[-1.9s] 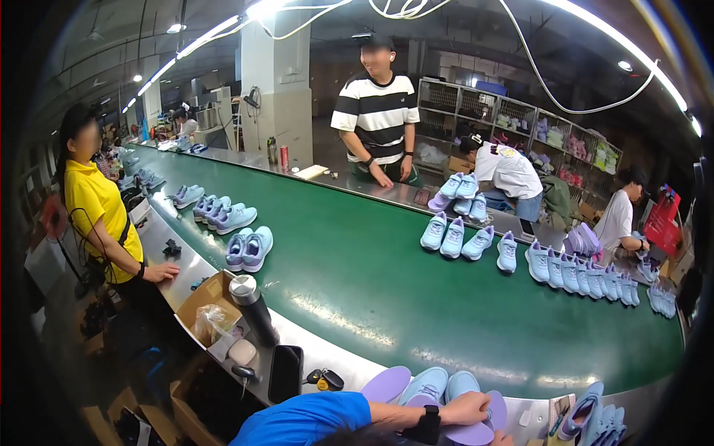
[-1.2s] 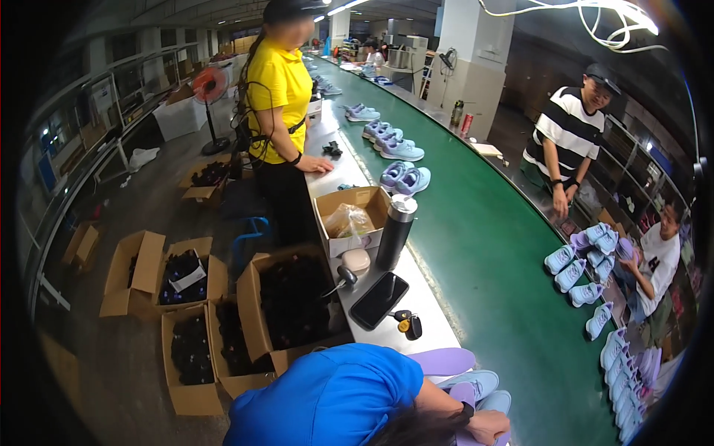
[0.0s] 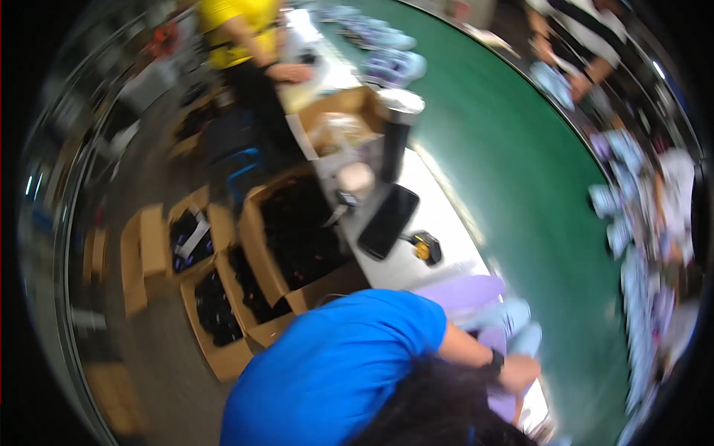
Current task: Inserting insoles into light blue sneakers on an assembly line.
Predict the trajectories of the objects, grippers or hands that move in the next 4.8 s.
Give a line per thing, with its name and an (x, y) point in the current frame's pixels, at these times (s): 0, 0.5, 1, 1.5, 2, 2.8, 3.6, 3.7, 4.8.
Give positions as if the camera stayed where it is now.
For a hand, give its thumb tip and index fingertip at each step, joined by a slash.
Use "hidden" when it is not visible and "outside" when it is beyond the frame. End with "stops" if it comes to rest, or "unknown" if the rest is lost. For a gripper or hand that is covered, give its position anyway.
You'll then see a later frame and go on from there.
light blue sneaker: (525, 346) (507, 371) (507, 359) (512, 356) (515, 350) (521, 350) (524, 349) stops
purple insole: (498, 362) (504, 359) (441, 335) (444, 379) (463, 369) (479, 357) stops
left hand: (516, 392)/(522, 382) (559, 347)/(553, 347) (490, 315)/(483, 319) (477, 397)/(490, 384) (500, 386)/(510, 381) (511, 379)/(512, 376) stops
right hand: (500, 336)/(505, 329) (487, 400)/(489, 403) (500, 397)/(502, 398) (491, 407)/(496, 411) (498, 405)/(502, 400) (504, 408)/(511, 403) (489, 401)/(496, 409) (489, 401)/(496, 409) (492, 394)/(492, 398)

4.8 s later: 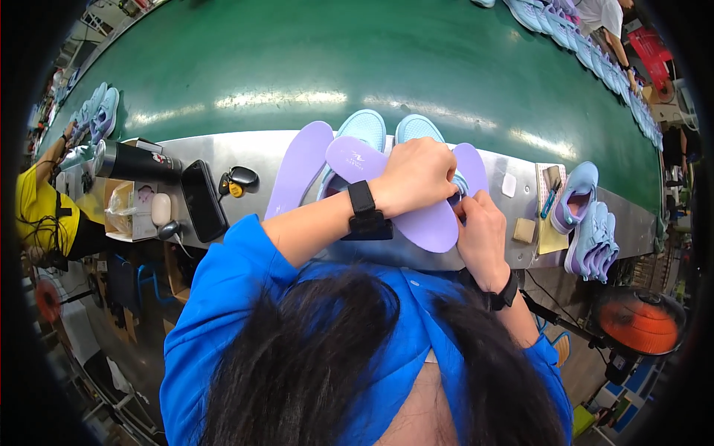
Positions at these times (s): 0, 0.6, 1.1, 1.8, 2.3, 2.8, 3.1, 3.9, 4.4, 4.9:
light blue sneaker: (424, 139) (446, 176) (431, 175) (431, 168) stops
light blue sneaker: (357, 139) (357, 139) (357, 139) (357, 139) (340, 154) (345, 165) (344, 176) (347, 177) (350, 177) (350, 168)
purple insole: (393, 194) (398, 204) (245, 222) (317, 211) (341, 234) (330, 226) (316, 230) (315, 238) (318, 243) (317, 211)
left hand: (450, 185)/(439, 180) (455, 148)/(448, 145) (249, 153)/(262, 158) (282, 168)/(292, 171) (383, 248)/(339, 205) (360, 253)/(371, 234) (348, 235)/(329, 214) (347, 216)/(322, 207) (337, 223)/(330, 219) (345, 182)/(340, 181)
right hand: (450, 212)/(457, 215) (463, 222)/(467, 224) (460, 213)/(462, 214) (378, 211)/(387, 203) (350, 180)/(355, 173) (348, 165)/(353, 158) (341, 162)/(346, 155) (335, 167)/(339, 159) (339, 166)/(343, 160) (343, 159)/(349, 155)

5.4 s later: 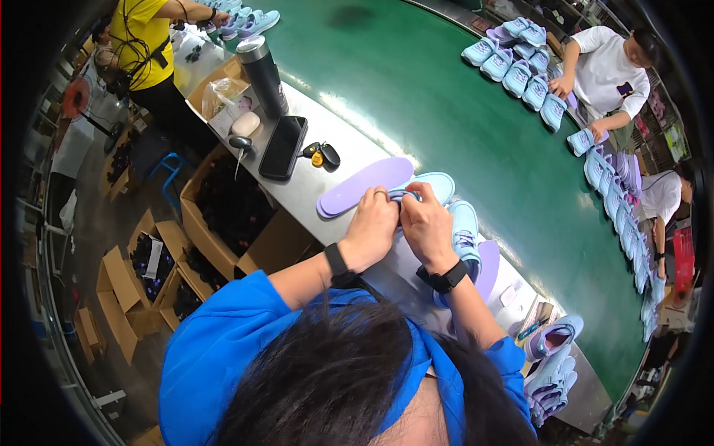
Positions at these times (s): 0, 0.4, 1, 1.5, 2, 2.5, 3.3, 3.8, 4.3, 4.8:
purple insole: (393, 207) (397, 212) (395, 214) (388, 218) (397, 213) (393, 217) (387, 218) (385, 226) (387, 227) (392, 229)
left hand: (392, 220)/(390, 214) (389, 225)/(384, 222) (386, 218)/(381, 213) (374, 234)/(372, 208) (397, 222)/(392, 210) (381, 230)/(378, 218) (378, 245)/(380, 226) (369, 234)/(367, 214) (381, 255)/(363, 231) (382, 252)/(366, 230)
right hand: (404, 208)/(408, 209) (411, 202)/(414, 204) (409, 211)/(413, 215) (409, 208)/(416, 212) (408, 205)/(416, 211) (406, 205)/(415, 212) (404, 211)/(414, 201) (376, 218)/(387, 188) (385, 211)/(387, 198) (390, 211)/(388, 199)

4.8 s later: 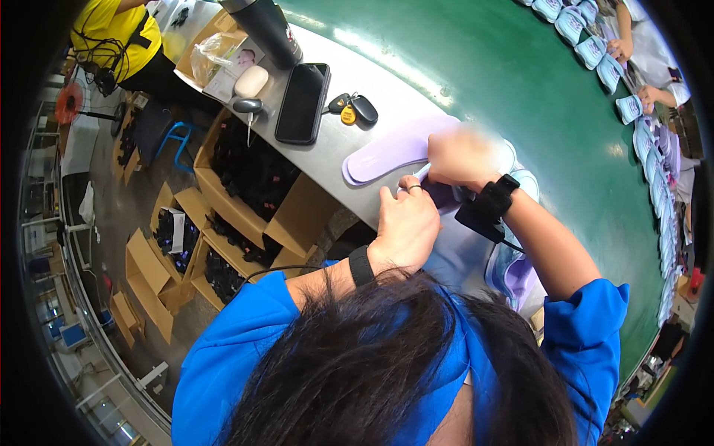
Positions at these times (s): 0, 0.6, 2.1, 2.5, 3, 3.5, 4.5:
light blue sneaker: (513, 243) (513, 243) (507, 234) (509, 105) (436, 8) stops
light blue sneaker: (463, 171) (468, 168) (481, 189) (491, 62) outside stops
purple insole: hidden hidden (496, 255) (496, 117) hidden hidden hidden
purple insole: (441, 194) hidden (470, 212) hidden hidden hidden hidden
light blue sneaker: (594, 330) (594, 330) (594, 330) (604, 331) (595, 323) (574, 329) (489, 195)
light blue sneaker: (573, 354) (573, 354) (573, 354) (573, 354) (573, 354) (577, 343) (519, 206)
left hand: (431, 224)/(412, 199) (419, 216)/(425, 170) (463, 285)/(478, 259) (476, 132)/(484, 85) (492, 98)/(501, 78) (499, 257)/(517, 244) (471, 194)/(476, 169)
right hand: (438, 173)/(434, 157) (425, 191)/(424, 155) (529, 274)/(517, 260) (559, 298)/(579, 297) (566, 328)/(576, 335) (542, 353)/(552, 360) (515, 258)/(538, 254)

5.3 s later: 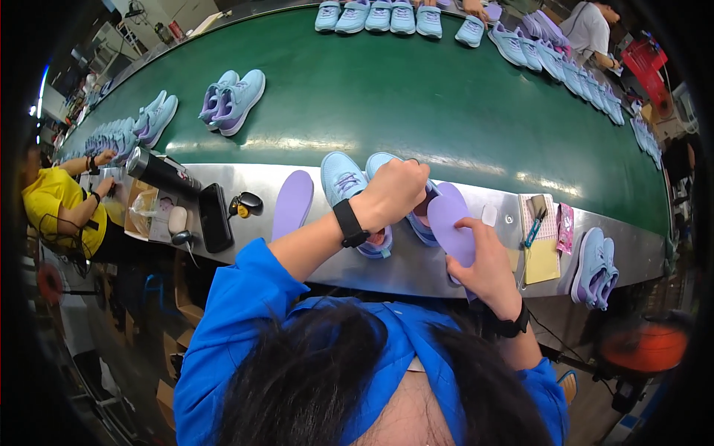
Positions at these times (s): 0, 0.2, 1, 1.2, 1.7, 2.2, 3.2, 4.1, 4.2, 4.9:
purple insole: (453, 231) (451, 230) (443, 222) (438, 218) (440, 217) (432, 218) hidden (448, 215) (447, 216) (444, 226)
left hand: (419, 186)/(413, 183) (429, 190)/(419, 186) (428, 189)/(423, 188) stops
right hand: (452, 255)/(466, 222) (451, 249)/(460, 226) (441, 234)/(448, 209) (437, 234)/(447, 215) (434, 229)/(445, 207) (429, 214)/(436, 216) (436, 221)/(437, 220) (450, 215)/(457, 204) (447, 221)/(458, 205) (442, 224)/(446, 223)

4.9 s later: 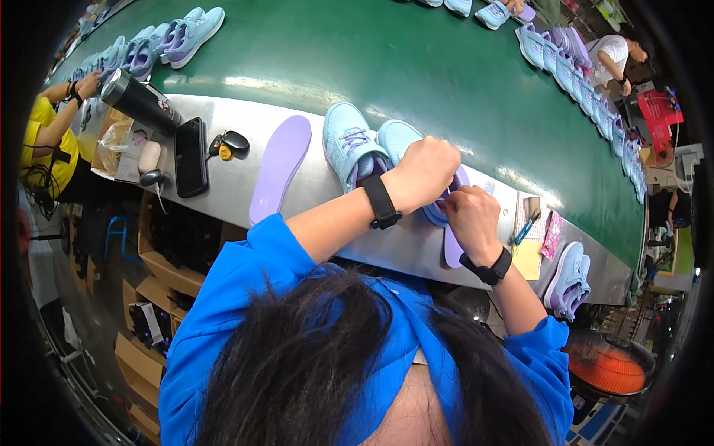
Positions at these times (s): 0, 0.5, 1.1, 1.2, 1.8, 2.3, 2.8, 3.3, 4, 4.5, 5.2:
purple insole: (279, 169) (279, 169) (279, 169) (279, 169) (279, 169) (284, 164) (282, 170) (440, 188) (447, 213) (410, 228) (413, 210)
left hand: (444, 168)/(440, 165) (445, 169)/(441, 165) (445, 169)/(440, 165) (446, 170)/(441, 165) (445, 168)/(440, 162) (289, 162)/(265, 137) (271, 146)/(259, 140) (384, 206)/(380, 178) (354, 179)/(370, 160) (364, 164)/(372, 160) (383, 159)/(387, 153)
right hand: (445, 203)/(449, 203) (446, 203)/(450, 200) (452, 207)/(468, 181) (451, 210)/(468, 175) (460, 186)/(459, 176) (452, 175)/(449, 166) (399, 185)/(409, 151) (409, 198)/(441, 180) (426, 213)/(449, 197) (404, 247)/(403, 220) (413, 234)/(414, 213)

